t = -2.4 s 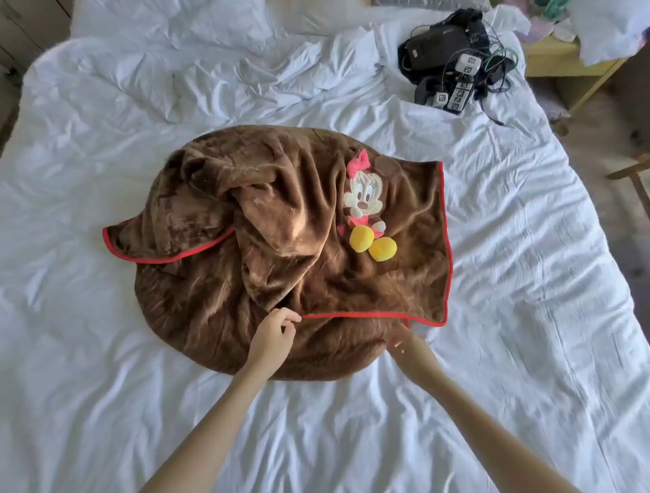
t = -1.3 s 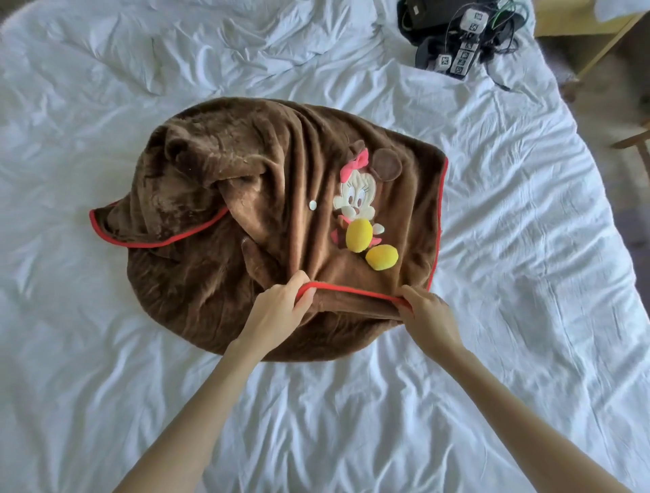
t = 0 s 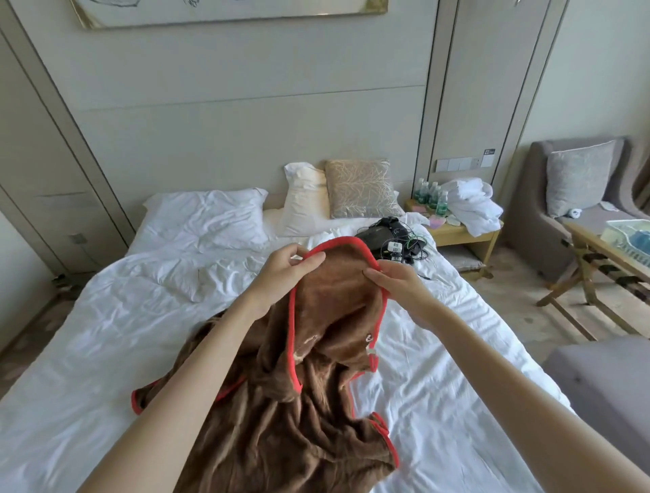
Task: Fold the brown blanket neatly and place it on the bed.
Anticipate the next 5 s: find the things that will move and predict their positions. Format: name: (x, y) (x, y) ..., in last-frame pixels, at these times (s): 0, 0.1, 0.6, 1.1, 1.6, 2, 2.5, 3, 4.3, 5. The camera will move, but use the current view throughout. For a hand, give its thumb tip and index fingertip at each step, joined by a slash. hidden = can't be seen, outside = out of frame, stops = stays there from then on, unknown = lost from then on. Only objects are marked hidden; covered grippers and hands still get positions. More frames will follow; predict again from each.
brown blanket with red trim: (300, 381) (300, 382) (270, 359) (289, 372) (289, 366) (290, 347) (302, 356) (305, 367) (422, 364) outside
left hand: (323, 253)/(318, 263) (323, 252)/(320, 257) (227, 191)/(238, 200) (255, 243)/(259, 247) (281, 243)/(266, 273) (217, 189)/(220, 224) (301, 267)/(302, 250) (287, 246)/(299, 257) (252, 136)/(275, 166) (433, 413)/(442, 417)
right hand: (367, 272)/(362, 280) (349, 262)/(349, 273) (335, 326)/(348, 319) (350, 287)/(351, 295) (317, 274)/(333, 285) (363, 357)/(376, 354) (317, 260)/(323, 260) (327, 312)/(334, 299) (543, 83)/(535, 104) (461, 418)/(463, 417)

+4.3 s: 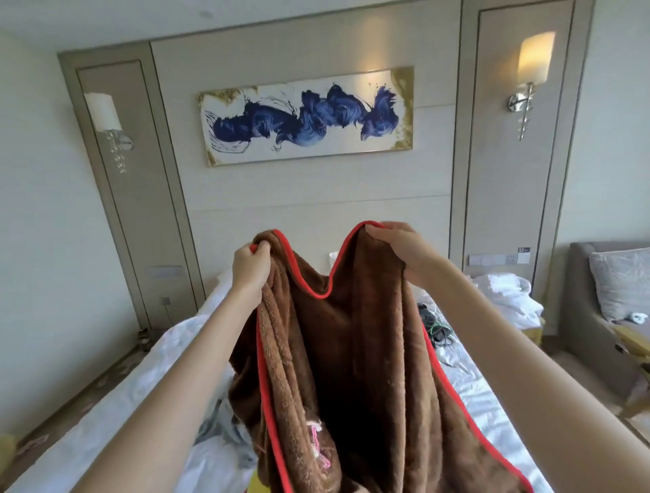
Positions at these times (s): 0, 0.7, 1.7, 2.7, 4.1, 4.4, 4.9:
brown blanket with red trim: (350, 376) outside outside outside (315, 477) (312, 378) (385, 347)
left hand: (263, 244)/(268, 255) (353, 409)/(359, 413) (368, 451)/(366, 461) (319, 415)/(320, 408) (270, 327)/(267, 323) (266, 236)/(259, 229) (343, 262)/(332, 260)
right hand: (365, 230)/(362, 237) (380, 425)/(385, 428) (393, 473)/(416, 464) (366, 421)/(358, 414) (290, 320)/(310, 324) (289, 230)/(312, 243) (338, 174)/(348, 190)

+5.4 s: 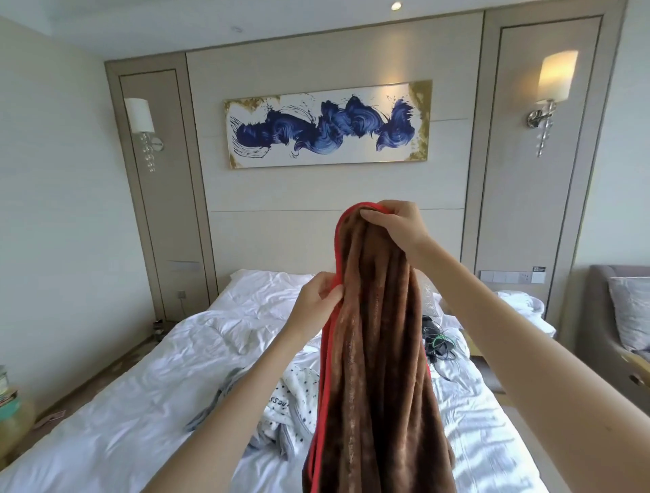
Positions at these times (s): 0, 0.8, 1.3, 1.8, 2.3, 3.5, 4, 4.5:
brown blanket with red trim: (376, 366) (355, 436) (346, 470) outside (354, 471) (343, 459) (372, 364) (374, 427)
left hand: (342, 286)/(346, 283) (321, 300)/(327, 308) (294, 298)/(297, 304) (347, 372)/(341, 347) (336, 344)/(333, 345) (267, 332)/(269, 348) (292, 216)/(296, 225) (321, 294)/(321, 302)
right hand: (362, 214)/(367, 223) (344, 327)/(347, 326) (379, 449)/(385, 445) (374, 392)/(382, 393) (379, 416)/(384, 407) (444, 406)/(433, 400) unknown

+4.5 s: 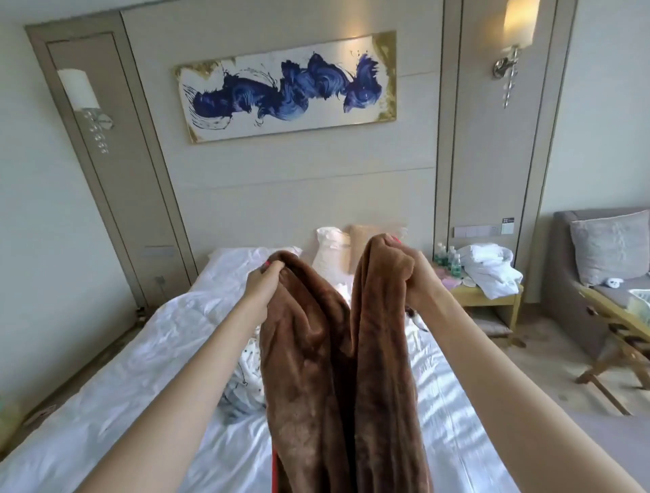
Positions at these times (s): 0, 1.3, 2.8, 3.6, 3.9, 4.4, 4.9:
brown blanket with red trim: (343, 381) outside (335, 457) outside hidden outside outside
left hand: (284, 262)/(286, 271) (342, 366)/(348, 369) (239, 340)/(235, 339) outside outside outside outside
right hand: (385, 240)/(379, 244) (345, 372)/(356, 376) (431, 354)/(427, 338) outside/(428, 442) unknown

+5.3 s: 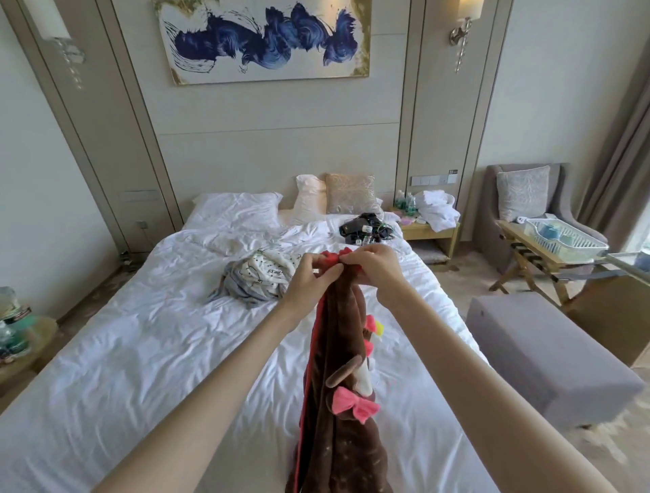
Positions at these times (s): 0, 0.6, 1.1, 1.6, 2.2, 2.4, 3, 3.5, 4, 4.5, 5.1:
brown blanket with red trim: (340, 386) (329, 375) (307, 370) (312, 342) (338, 224) (347, 175) (370, 163) (369, 268) (361, 326) (364, 339) (355, 392)
left hand: (341, 266)/(330, 263) (300, 261)/(304, 259) (263, 245)/(270, 244) (253, 222)/(260, 227) (307, 146)/(310, 147) (318, 95)/(320, 96) (340, 142)/(344, 138) (340, 301)/(344, 295) (322, 398)/(341, 392) (324, 427)/(341, 420) (346, 307)/(348, 308)
right hand: (342, 258)/(350, 260) (359, 295)/(354, 273) (346, 255)/(363, 255) (340, 212)/(341, 209) (360, 135)/(368, 138) (367, 84)/(373, 88) (389, 132)/(400, 128) (395, 302)/(391, 294) (399, 398)/(391, 391) (400, 438)/(387, 426) (387, 309)/(384, 308)

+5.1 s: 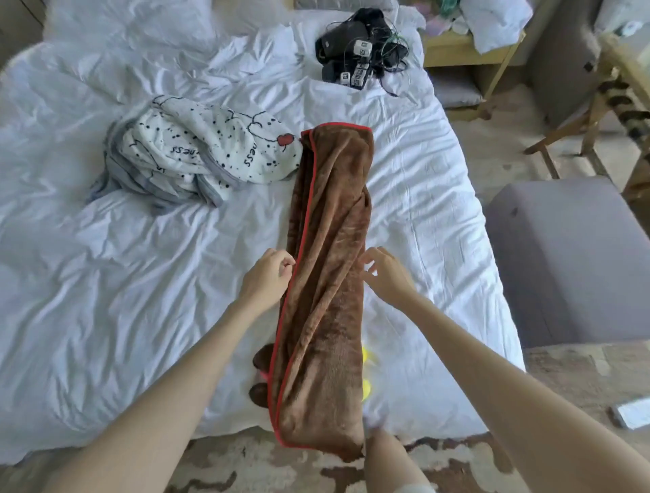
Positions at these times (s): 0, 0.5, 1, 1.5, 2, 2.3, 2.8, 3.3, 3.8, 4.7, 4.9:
brown blanket with red trim: (325, 290) (325, 290) (332, 191) (331, 177) (330, 170) (328, 189) (330, 179) (331, 177) (331, 164) (320, 180) (322, 174)
left hand: (288, 265)/(293, 265) (309, 169)/(308, 171) (327, 147)/(328, 135) (330, 119)/(319, 125) (309, 109)/(310, 119) (298, 130)/(297, 140) (316, 124)/(313, 125) (323, 130)/(320, 132) (338, 144)/(334, 147) (277, 137)/(276, 140) (287, 126)/(288, 132)
right hand: (368, 270)/(363, 265) (349, 169)/(344, 166) (346, 136)/(335, 114) (338, 125)/(339, 125) (338, 125)/(354, 121) (357, 140)/(360, 137) (354, 134)/(356, 120) (360, 156)/(361, 158) (349, 109)/(349, 110) (381, 144)/(380, 149) (396, 124)/(391, 129)

